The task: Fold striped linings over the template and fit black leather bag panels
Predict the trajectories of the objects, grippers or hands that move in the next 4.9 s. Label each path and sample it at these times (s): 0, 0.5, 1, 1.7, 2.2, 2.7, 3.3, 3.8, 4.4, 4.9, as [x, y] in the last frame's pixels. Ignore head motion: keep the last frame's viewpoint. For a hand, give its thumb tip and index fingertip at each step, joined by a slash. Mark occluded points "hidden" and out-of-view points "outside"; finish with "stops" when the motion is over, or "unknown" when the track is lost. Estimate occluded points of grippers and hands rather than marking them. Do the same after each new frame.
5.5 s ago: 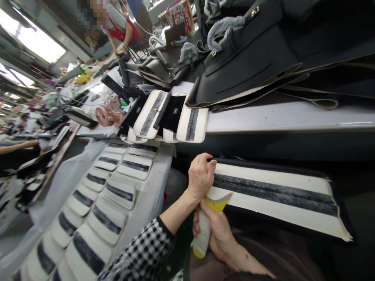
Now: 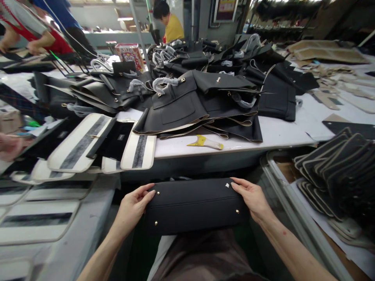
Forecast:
left hand: [155, 191]/[155, 186] [152, 188]/[153, 183] [151, 188]/[152, 183] [154, 192]/[151, 187] [152, 188]/[153, 183] [151, 189]/[152, 184] [154, 190]/[152, 186] [150, 203]/[145, 201] [151, 212]/[145, 221] [153, 213]/[146, 222]

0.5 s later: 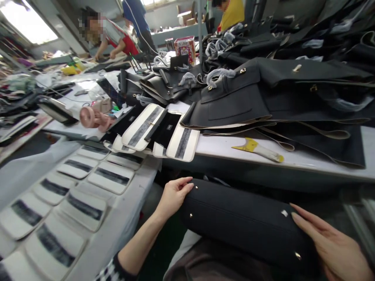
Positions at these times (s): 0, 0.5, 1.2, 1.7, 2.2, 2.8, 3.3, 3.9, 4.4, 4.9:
black leather bag base panel with metal studs: [241, 225] [241, 222] [230, 216] [241, 222] [235, 218] [230, 216] [239, 221] [230, 217] [231, 218] [238, 221]
left hand: [194, 184]/[193, 178] [192, 183]/[193, 178] [194, 188]/[190, 181] [193, 184]/[193, 179] [193, 185]/[193, 180] [195, 187]/[191, 180] [190, 197]/[185, 194] [190, 207]/[183, 212] [192, 209]/[183, 213] [187, 206]/[182, 202]

